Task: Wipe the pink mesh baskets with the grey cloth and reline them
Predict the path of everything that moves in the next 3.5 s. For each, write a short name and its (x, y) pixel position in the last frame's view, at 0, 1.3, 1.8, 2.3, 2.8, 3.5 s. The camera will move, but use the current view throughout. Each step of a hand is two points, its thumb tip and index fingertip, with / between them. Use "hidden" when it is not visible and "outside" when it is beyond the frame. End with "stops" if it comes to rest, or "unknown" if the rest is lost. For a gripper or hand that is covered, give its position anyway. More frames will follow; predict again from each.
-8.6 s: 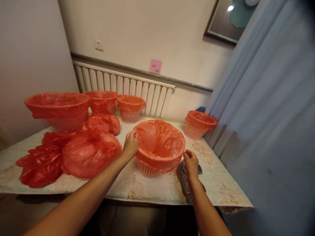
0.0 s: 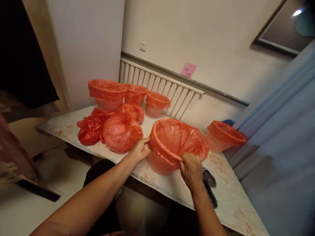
left hand: (151, 140)/(152, 138) (150, 151)/(149, 148) (173, 158)/(179, 156) (154, 141)/(160, 140) (168, 153)/(168, 157) (166, 153)/(163, 155)
right hand: (179, 158)/(181, 162) (180, 158)/(182, 163) (178, 157)/(181, 162) (183, 159)/(184, 158) (186, 163)/(185, 158) (190, 163)/(190, 163)

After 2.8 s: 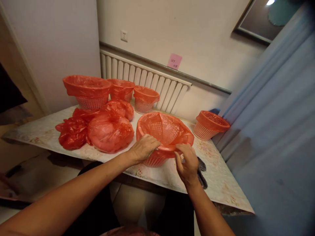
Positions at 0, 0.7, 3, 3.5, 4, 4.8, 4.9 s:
right hand: (176, 154)/(174, 150) (180, 153)/(180, 154) (185, 151)/(184, 147) (181, 152)/(180, 147) (199, 154)/(199, 150) (170, 151)/(168, 149) (169, 150)/(168, 149)

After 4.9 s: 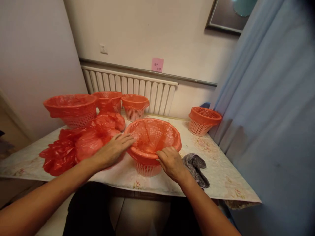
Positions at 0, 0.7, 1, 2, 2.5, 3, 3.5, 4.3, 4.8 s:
pink mesh basket with red liner: (152, 146) (148, 146) (147, 146) (147, 147) (147, 147) (147, 147) (148, 151) (160, 168) (160, 169)
left hand: (127, 146)/(137, 142) (136, 157)/(141, 154) (132, 155)/(135, 158) (136, 161)/(139, 149) (135, 158)/(134, 161) (135, 157)/(133, 161) (134, 167)/(133, 174) (145, 197)/(146, 203) (146, 198)/(147, 204)
right hand: (158, 158)/(157, 157) (156, 158)/(159, 161) (153, 162)/(157, 161) (160, 159)/(163, 159) (159, 160)/(163, 161) (161, 158)/(164, 162) (160, 174)/(161, 171) unknown

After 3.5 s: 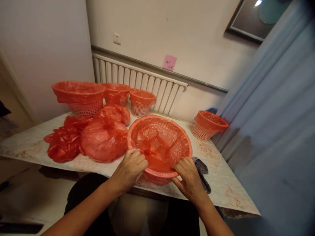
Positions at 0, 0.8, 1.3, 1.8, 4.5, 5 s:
pink mesh basket with red liner: (159, 149) (173, 169) (174, 170) (170, 162) (182, 115) (182, 115)
left hand: (144, 164)/(143, 171) (157, 197)/(156, 203) (158, 199)/(157, 204) (155, 185)/(152, 192) unknown

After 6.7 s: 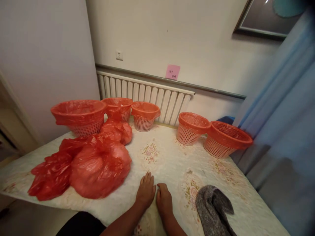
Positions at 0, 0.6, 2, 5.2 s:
pink mesh basket with red liner: (145, 116) (145, 116) (145, 116) (151, 126)
left hand: (153, 185)/(153, 177) (145, 194)/(148, 183) (141, 187)/(143, 176) unknown
right hand: (160, 191)/(156, 187) (159, 194)/(154, 191) (158, 191)/(154, 188) (154, 127)/(154, 129)

